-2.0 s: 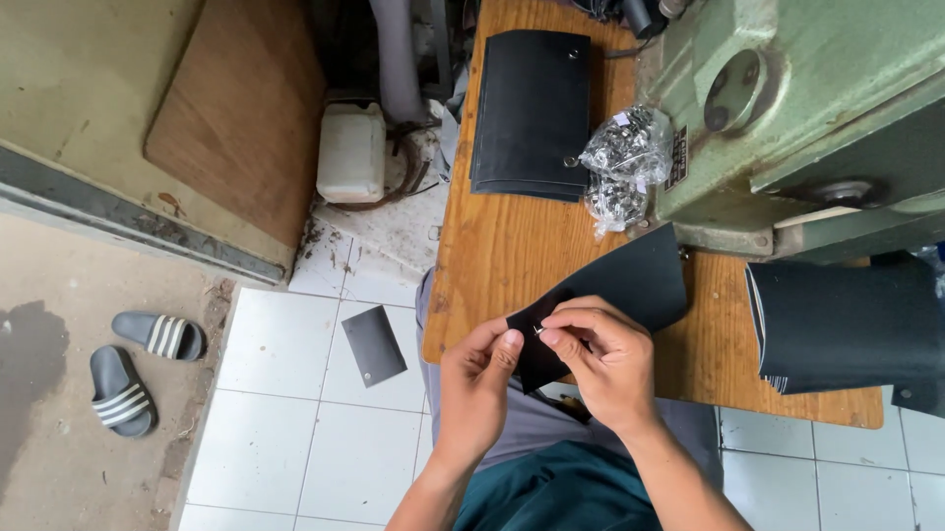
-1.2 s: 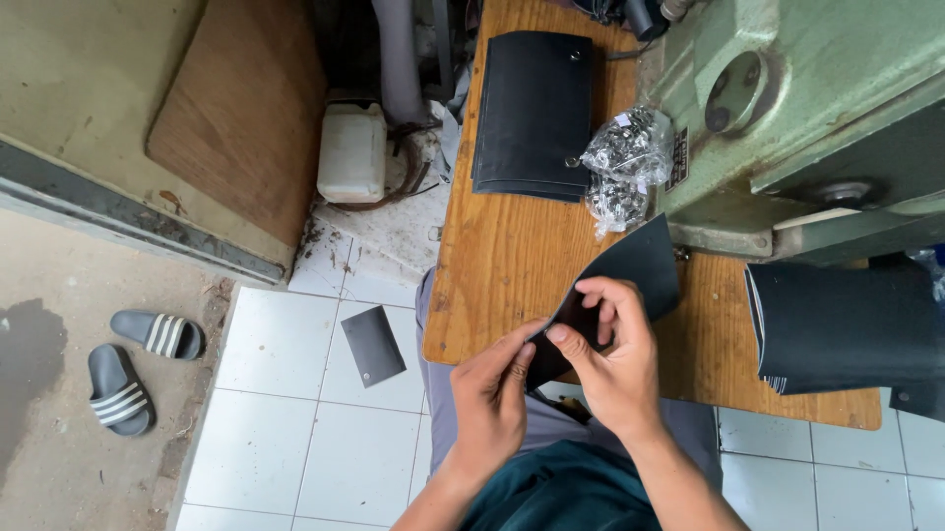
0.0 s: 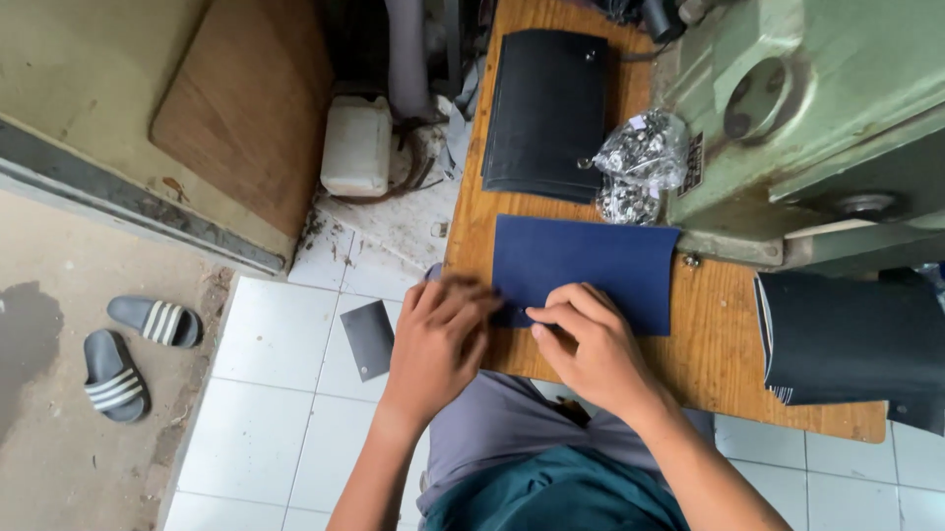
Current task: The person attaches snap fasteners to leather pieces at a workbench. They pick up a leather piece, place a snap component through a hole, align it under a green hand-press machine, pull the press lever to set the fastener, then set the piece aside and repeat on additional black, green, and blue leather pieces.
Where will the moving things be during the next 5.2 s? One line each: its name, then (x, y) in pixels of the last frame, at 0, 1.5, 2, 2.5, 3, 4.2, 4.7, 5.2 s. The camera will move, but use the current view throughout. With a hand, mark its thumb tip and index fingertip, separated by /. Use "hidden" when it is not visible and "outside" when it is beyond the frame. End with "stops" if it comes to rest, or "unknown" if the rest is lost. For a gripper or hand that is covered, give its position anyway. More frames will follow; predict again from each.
black leather piece with blue backing: (583, 273) (585, 275) (585, 279) (560, 292) (530, 302) (523, 293) (526, 292) (527, 303)
left hand: (491, 317)/(505, 306) (510, 302)/(517, 278) (508, 310)/(474, 253) (471, 336)/(469, 304) (477, 370)/(486, 397) (475, 367)/(490, 389) (469, 384)/(491, 402) (479, 374)/(490, 367)
right hand: (537, 327)/(530, 318) (533, 313)/(543, 326) (533, 315)/(563, 330) (518, 344)/(552, 348) (501, 364)/(538, 359) (502, 358)/(536, 351) (518, 380)/(511, 350) (524, 389)/(518, 358)

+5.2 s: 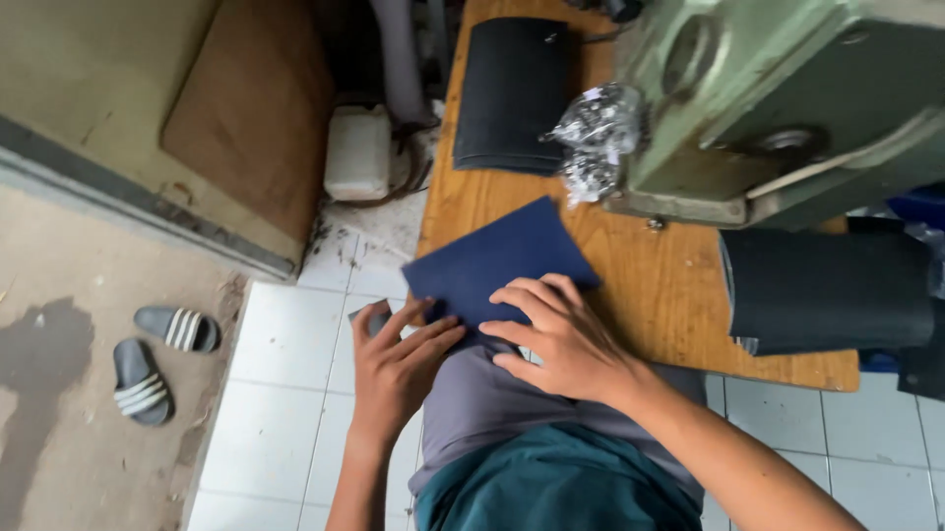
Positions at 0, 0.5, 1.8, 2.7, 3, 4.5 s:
black leather piece with blue backing: (499, 271) (526, 288) (544, 282) stops
pronged metal snap fastener: (657, 224) (657, 224) (600, 308) (643, 326) (651, 309) (595, 341)
dark round metal snap half: (657, 224) (657, 224) (599, 307) (553, 269) (641, 247) (672, 233)
left hand: (452, 336)/(461, 327) (457, 250)/(449, 247) (608, 300)/(601, 296) (561, 264)/(565, 274) (638, 250)/(639, 241) (594, 330)/(592, 346)
right hand: (497, 350)/(489, 320) (631, 290)/(634, 285) (622, 298)/(613, 290) (656, 324)/(665, 319) (671, 318)/(671, 312) (602, 340)/(612, 326)

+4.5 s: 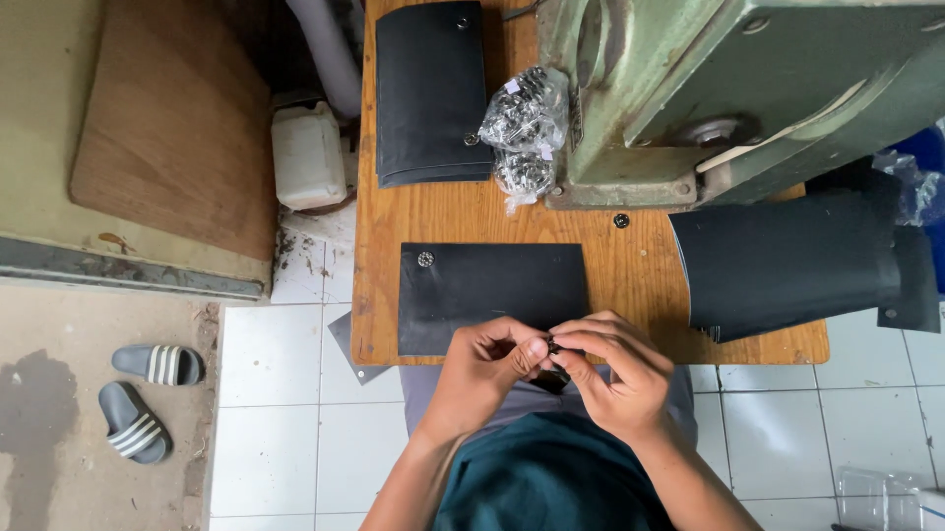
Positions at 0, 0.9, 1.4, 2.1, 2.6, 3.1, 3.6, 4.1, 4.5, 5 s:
black leather piece with blue backing: (493, 295) (493, 295) (474, 300) (455, 270) (446, 272) (455, 278) (464, 276) (440, 276) (462, 310) (494, 392)
pronged metal snap fastener: (425, 260) (425, 260) (418, 251) (515, 228) (511, 229) (524, 255) (534, 260) (511, 242) (539, 255) hidden
pronged metal snap fastener: (552, 347) (556, 350) (617, 304) (494, 335) (466, 351) (453, 351) (439, 351) (425, 351) (415, 372) hidden
left hand: (542, 344)/(544, 359) (542, 344)/(549, 357) (513, 372)/(521, 334) (371, 350)/(373, 295) (424, 341)/(437, 358) (417, 336)/(437, 362) (415, 338)/(437, 359) (385, 334)/(408, 341) (366, 372)/(353, 356) (406, 364)/(416, 373)
right hand: (551, 353)/(559, 339) (545, 364)/(554, 340) (611, 317)/(628, 307) (502, 339)/(494, 332) (478, 345)/(474, 348) (448, 350)/(444, 358) (460, 352)/(457, 345) (441, 358)/(426, 342) (432, 355)/(423, 354) (423, 347)/(430, 337)

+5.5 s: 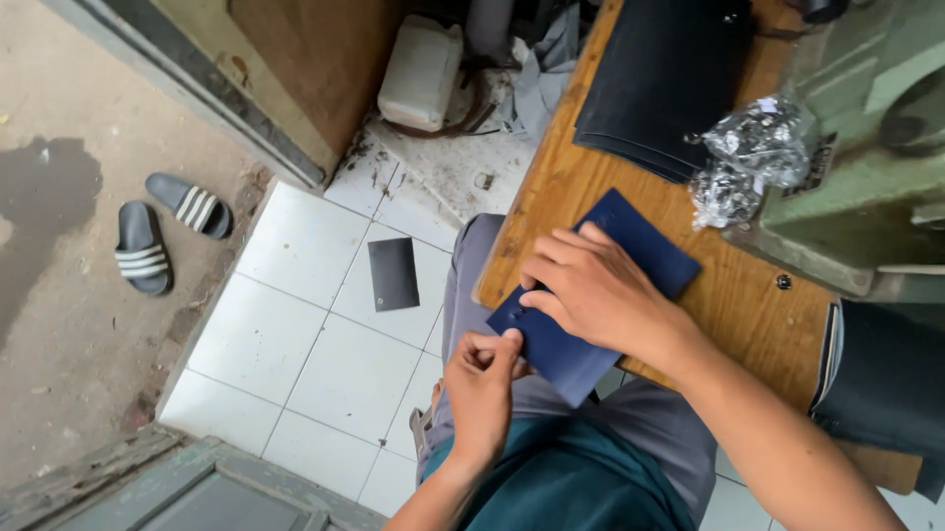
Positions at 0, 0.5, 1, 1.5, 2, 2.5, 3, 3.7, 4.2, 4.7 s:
black leather piece with blue backing: (594, 298) (593, 278) (598, 275) (591, 269) (597, 273) (600, 275) (598, 283) (596, 281) (604, 279) (624, 318)
left hand: (512, 335)/(510, 355) (513, 323)/(521, 345) (509, 326)/(527, 341) (510, 318)/(524, 343) (507, 314)/(520, 333) (515, 320)/(526, 339) (511, 323)/(526, 334) (519, 325)/(526, 343) (507, 331)/(530, 343) (567, 379)/(578, 336)
right hand: (527, 299)/(533, 286) (518, 311)/(518, 307) (514, 308)/(522, 303) (520, 294)/(533, 297) (523, 303)/(532, 300) (536, 301)/(555, 301) (542, 301)/(572, 308) (537, 306)/(562, 303) (572, 388)/(563, 318) (626, 384)/(618, 378)

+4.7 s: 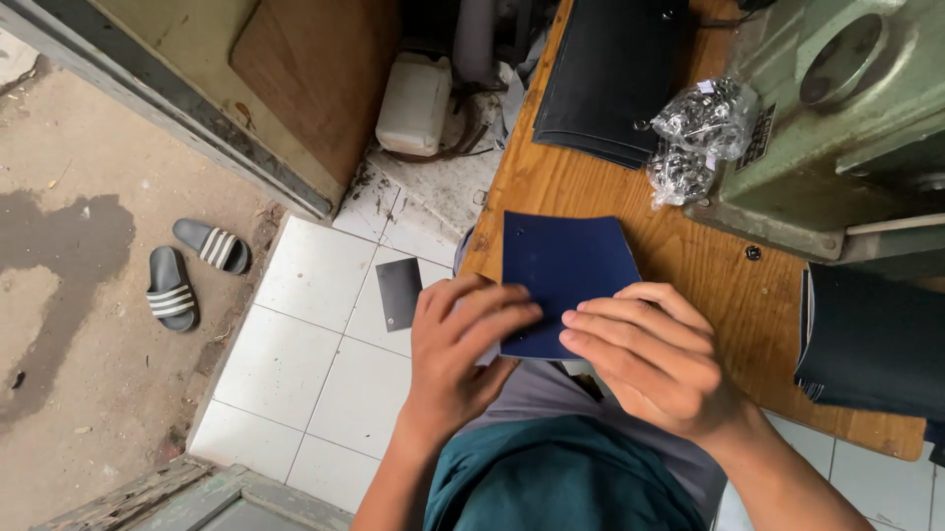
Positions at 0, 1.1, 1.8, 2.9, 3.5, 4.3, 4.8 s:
black leather piece with blue backing: (569, 280) (581, 294) (561, 336) (540, 271) (539, 262) (538, 265) (543, 275)
left hand: (525, 344)/(527, 301) (500, 284)/(510, 305) (410, 302)/(459, 331) (469, 304)/(486, 318) (462, 299)/(481, 311) (460, 305)/(481, 318) (480, 310)/(488, 326)
right hand: (578, 342)/(567, 335) (624, 283)/(625, 272) (584, 375)/(574, 377) (486, 287)/(516, 289) (483, 287)/(516, 283) (496, 281)/(516, 279) (539, 389)/(523, 330)

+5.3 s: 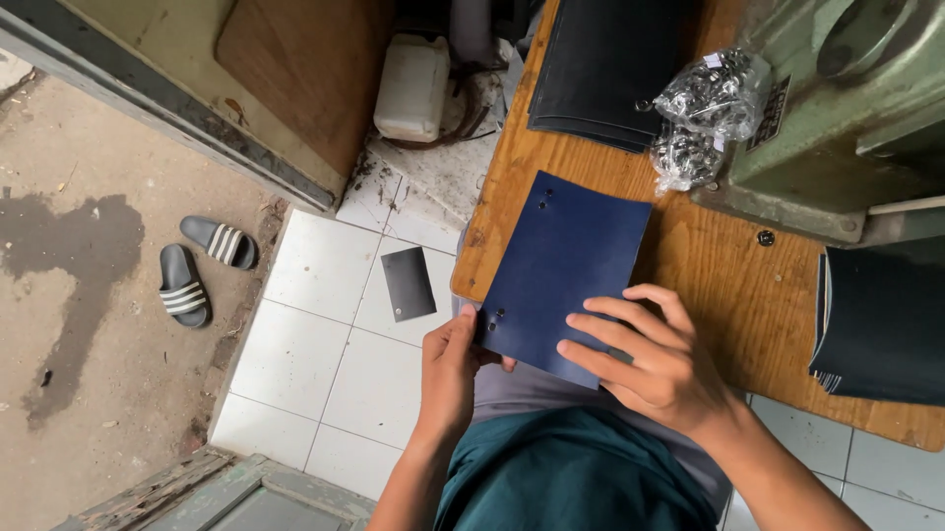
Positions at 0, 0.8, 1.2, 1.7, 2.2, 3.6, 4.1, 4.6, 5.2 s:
black leather piece with blue backing: (561, 277) (566, 289) (575, 298) (572, 307) (576, 265) (587, 280) (564, 219) (591, 227) (629, 39)
pronged metal snap fastener: hidden hidden hidden hidden hidden (571, 372) (607, 300) (696, 238) outside
pronged metal snap fastener: hidden hidden hidden hidden (494, 274) (530, 228) (460, 236) (541, 309) (648, 112)
left hand: (463, 306)/(497, 342) (494, 337)/(490, 327) (489, 337)/(495, 327) (494, 321)/(493, 317) (473, 280)/(498, 285) (525, 271)/(540, 252) (536, 282)/(521, 246) (480, 239)/(485, 230) (569, 106)/(556, 90)
right hand: (585, 354)/(562, 348) (612, 358)/(583, 355) (612, 356)/(586, 359) (592, 360)/(579, 362) (650, 300)/(659, 283) (656, 294)/(644, 281) (628, 299)/(620, 256) (685, 213)/(668, 196) (692, 278)/(677, 256)

